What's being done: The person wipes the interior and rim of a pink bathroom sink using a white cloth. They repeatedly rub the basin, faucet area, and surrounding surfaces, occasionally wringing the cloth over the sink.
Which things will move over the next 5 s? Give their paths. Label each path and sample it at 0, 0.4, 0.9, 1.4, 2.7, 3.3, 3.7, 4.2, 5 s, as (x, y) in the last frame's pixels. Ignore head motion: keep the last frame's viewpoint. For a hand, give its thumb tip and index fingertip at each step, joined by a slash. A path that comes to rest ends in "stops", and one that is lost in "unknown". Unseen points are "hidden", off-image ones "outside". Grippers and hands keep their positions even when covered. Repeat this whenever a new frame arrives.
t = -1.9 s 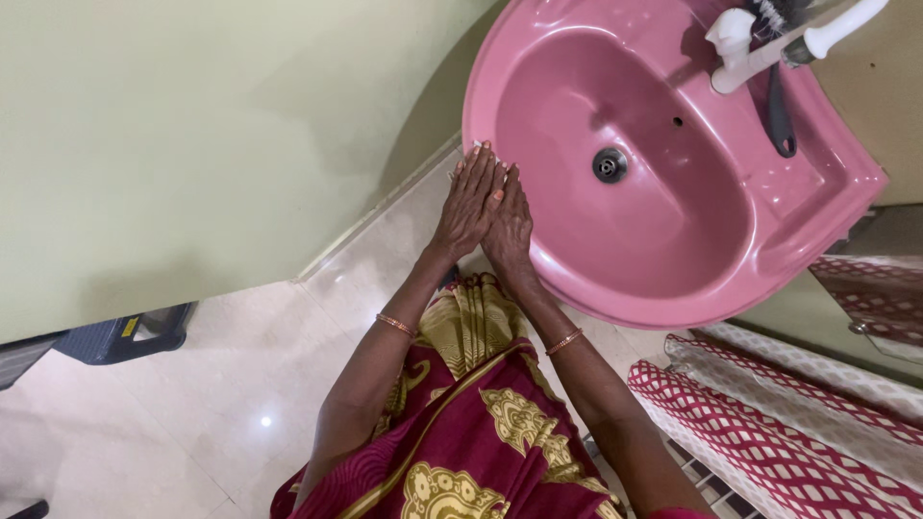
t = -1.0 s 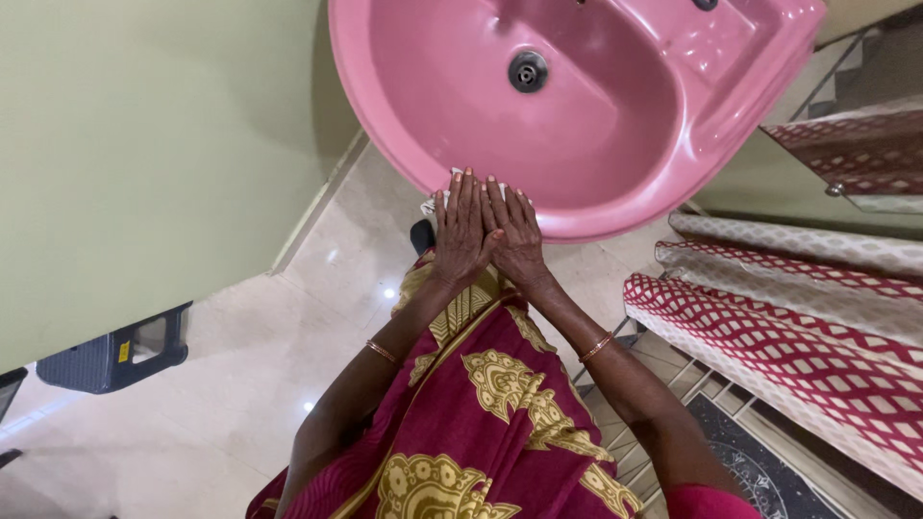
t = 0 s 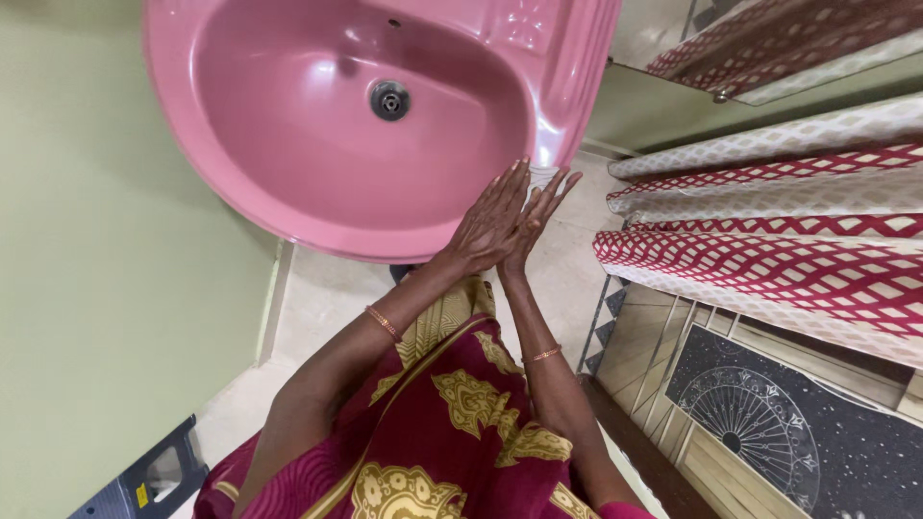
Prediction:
white cloth: (539, 182) (570, 143) (477, 199) (490, 193) (328, 171) (312, 165) (324, 150) (255, 138) (244, 138)
left hand: (535, 225)/(524, 168) (568, 187)/(558, 132) (480, 245)/(462, 192) (510, 205)/(473, 162) (341, 209)/(328, 176) (322, 218)/(307, 175) (304, 168)/(278, 131) (230, 153)/(189, 128) (247, 166)/(229, 127)
right hand: (537, 221)/(565, 170) (565, 166)/(596, 128) (469, 207)/(476, 178) (481, 170)/(481, 157) (333, 173)/(340, 167) (330, 183)/(331, 163) (315, 118)/(305, 122) (273, 151)/(250, 116) (244, 120)/(222, 122)

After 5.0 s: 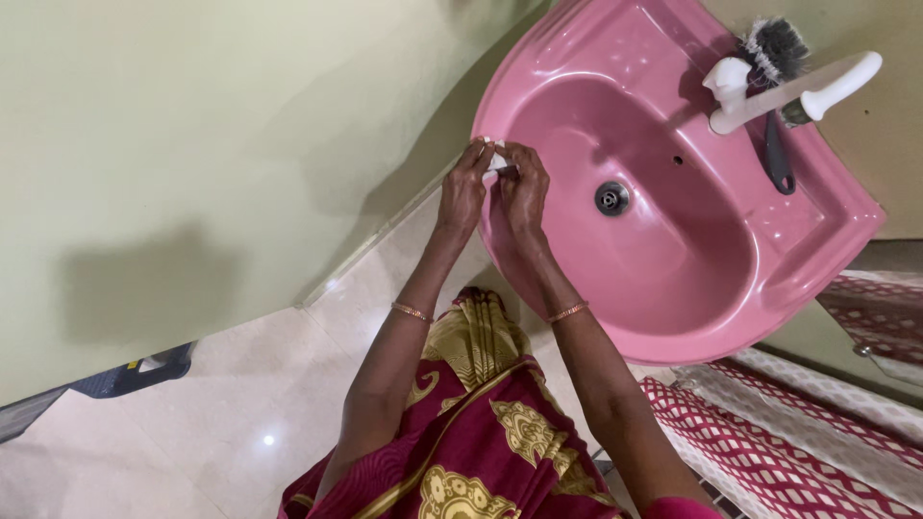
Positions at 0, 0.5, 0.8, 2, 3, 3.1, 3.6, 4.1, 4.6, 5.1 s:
white cloth: (496, 159) (489, 154) (484, 197) (543, 217) (568, 121) (567, 133) hidden hidden hidden hidden
left hand: (471, 173)/(489, 142) (466, 166)/(486, 134) (467, 207)/(477, 182) (514, 243)/(530, 213) (538, 148)/(553, 134) (538, 161)/(557, 144) (538, 248)/(547, 249) (562, 148)/(562, 139) (550, 222)/(554, 216) (522, 230)/(526, 223)
right hand: (515, 151)/(501, 142) (501, 161)/(492, 145) (499, 208)/(485, 192) (547, 240)/(540, 221) (571, 131)/(570, 124) (570, 146)/(572, 134) (563, 248)/(566, 233) (571, 150)/(575, 141) (570, 228)/(565, 216) (565, 248)/(565, 238)

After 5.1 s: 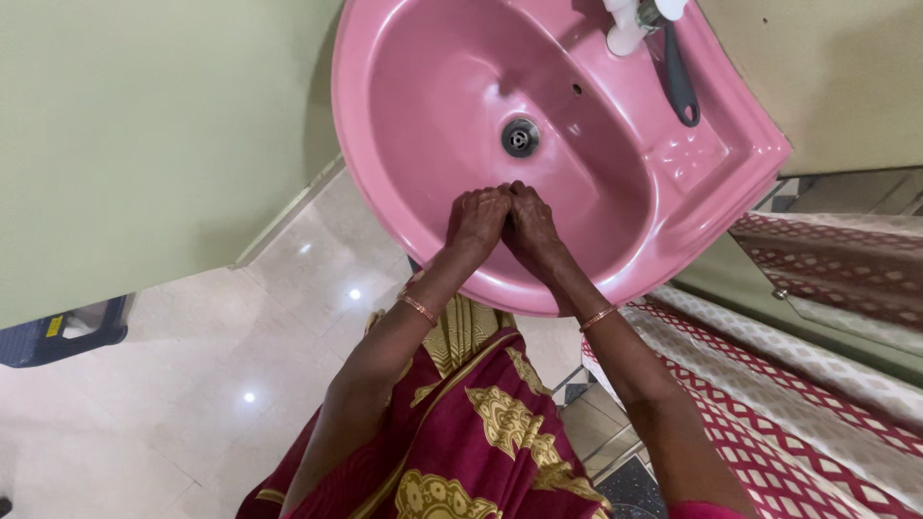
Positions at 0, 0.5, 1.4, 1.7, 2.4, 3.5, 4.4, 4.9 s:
left hand: (463, 191)/(466, 183) (537, 188)/(539, 185) (516, 205)/(518, 211) (514, 178)/(515, 174) (502, 217)/(511, 211) (497, 204)/(500, 204) (495, 79)/(496, 76) (486, 159)/(485, 160)
right hand: (500, 212)/(499, 201) (551, 177)/(551, 172) (523, 227)/(529, 213) (518, 182)/(523, 170) (527, 238)/(515, 225) (507, 235)/(505, 231) (508, 77)/(516, 55) (491, 165)/(492, 149)

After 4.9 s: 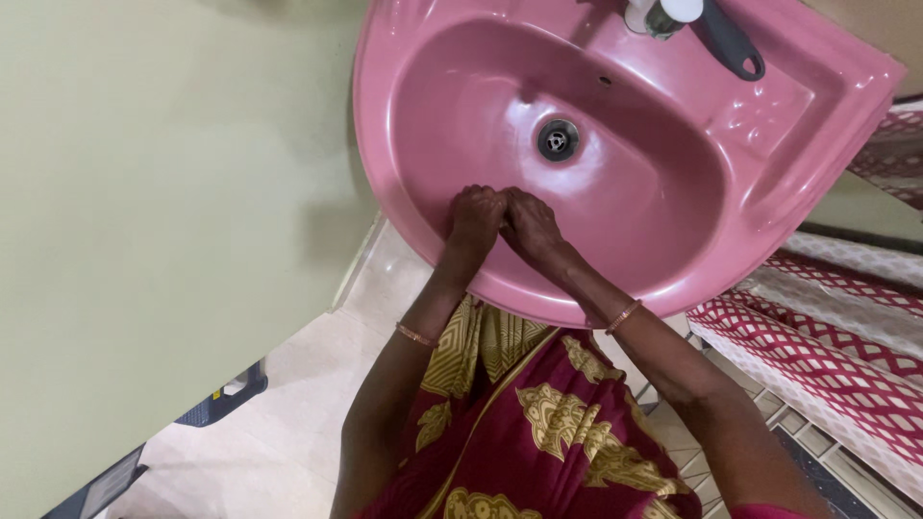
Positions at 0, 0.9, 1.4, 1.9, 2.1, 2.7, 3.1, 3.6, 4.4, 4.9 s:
white cloth: hidden (397, 126) (390, 201) (465, 292) (498, 311) (574, 334) (634, 339) (714, 313) (769, 288) (721, 311)
left hand: (500, 209)/(499, 210) (389, 148)/(393, 141) (380, 214)/(379, 204) (465, 313)/(457, 306) (497, 335)/(490, 326) (551, 365)/(556, 357) (615, 357)/(624, 352) (680, 326)/(706, 302) (727, 310)/(759, 293) (679, 332)/(699, 314)
right hand: (502, 219)/(498, 204) (422, 143)/(407, 119) (413, 207)/(385, 194) (477, 309)/(452, 295) (512, 327)/(484, 316) (586, 362)/(562, 351) (659, 367)/(637, 352) (712, 332)/(711, 310) (758, 314)/(765, 294) (721, 339)/(723, 317)

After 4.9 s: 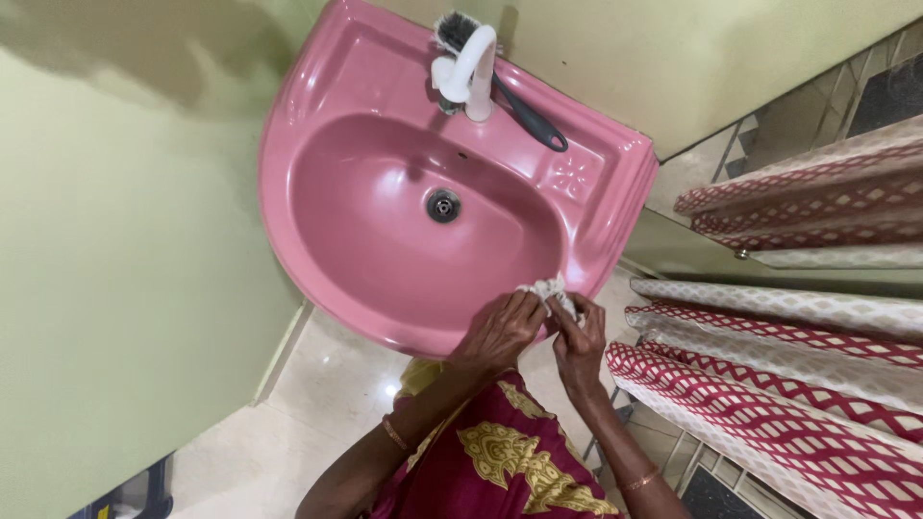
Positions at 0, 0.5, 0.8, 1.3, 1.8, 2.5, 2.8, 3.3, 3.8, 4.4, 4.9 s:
white cloth: (551, 296) (514, 129) (473, 120) (442, 97) (515, 111) (555, 146) (547, 59) (590, 103) (601, 110) (669, 164) (638, 219)
left hand: (526, 319)/(535, 301) (486, 157)/(497, 141) (451, 141)/(456, 125) (436, 125)/(439, 101) (497, 139)/(496, 123) (551, 177)/(559, 153) (543, 111)/(542, 71) (579, 148)/(584, 122) (587, 151)/(594, 123) (642, 178)/(655, 159) (599, 235)/(628, 214)
right hand: (558, 320)/(549, 299) (506, 147)/(511, 124) (474, 141)/(475, 115) (456, 129)/(457, 91) (505, 128)/(512, 103) (574, 171)/(573, 150) (555, 86)/(546, 49) (591, 124)/(592, 87) (604, 143)/(606, 105) (670, 183)/(674, 167) (640, 240)/(642, 232)

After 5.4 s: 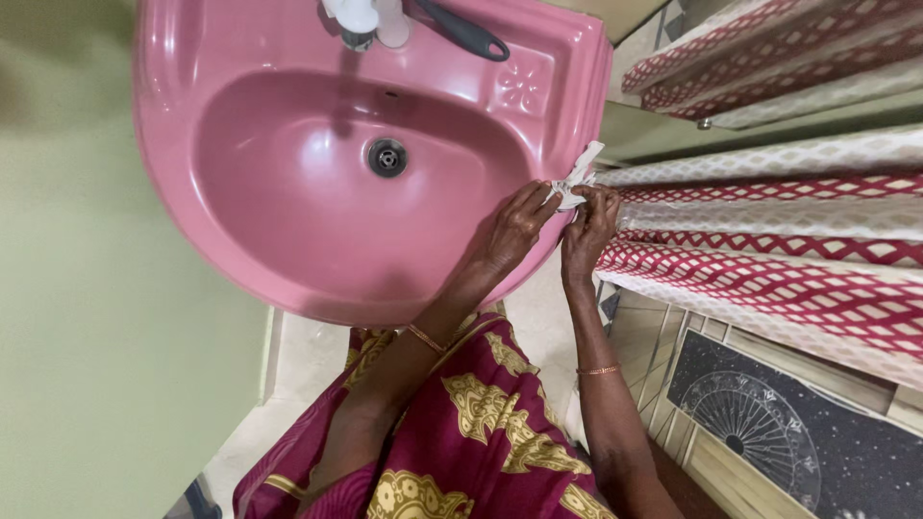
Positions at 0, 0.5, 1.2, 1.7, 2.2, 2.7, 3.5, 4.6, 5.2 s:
white cloth: (574, 187) (534, 267) (444, 360) (480, 300) (479, 246) (455, 256) (453, 215) (376, 283) (333, 175)
left hand: (528, 220)/(555, 194) (495, 295)/(516, 274) (417, 378)/(429, 354) (466, 324)/(468, 293) (467, 258)/(478, 251) (421, 266)/(429, 266) (422, 242)/(426, 229) (364, 284)/(364, 271) (324, 198)/(326, 188)
right hand: (584, 209)/(577, 192) (540, 301)/(536, 275) (464, 373)/(448, 364) (505, 321)/(484, 297) (489, 238)/(479, 228) (459, 267)/(460, 264) (438, 230)/(438, 227) (389, 285)/(377, 275) (329, 192)/(319, 176)

